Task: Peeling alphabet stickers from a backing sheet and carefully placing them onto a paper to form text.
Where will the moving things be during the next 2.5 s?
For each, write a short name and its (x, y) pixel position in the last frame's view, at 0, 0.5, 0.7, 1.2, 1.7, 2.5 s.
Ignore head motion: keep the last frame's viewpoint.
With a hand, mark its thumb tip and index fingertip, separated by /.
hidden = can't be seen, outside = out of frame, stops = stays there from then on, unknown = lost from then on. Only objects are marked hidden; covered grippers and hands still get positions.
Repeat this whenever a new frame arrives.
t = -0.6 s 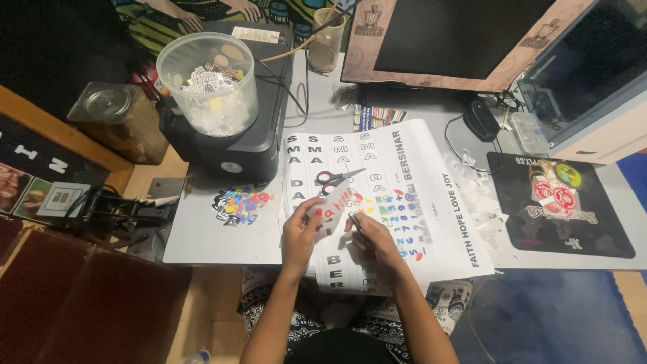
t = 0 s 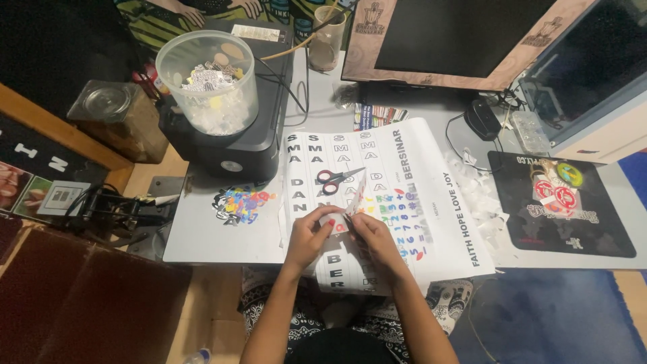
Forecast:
sticker strip with red letters: (351, 207) (358, 209) (361, 207) (351, 223) (345, 218) (338, 215)
black tweezers: (351, 222) (354, 224) (354, 224) (358, 218) (362, 213) (366, 222)
right hand: (354, 220)/(350, 236) (355, 217)/(348, 232) (353, 216)/(347, 229) (360, 215)/(354, 228) (363, 213)/(351, 218) (376, 212)/(357, 206)

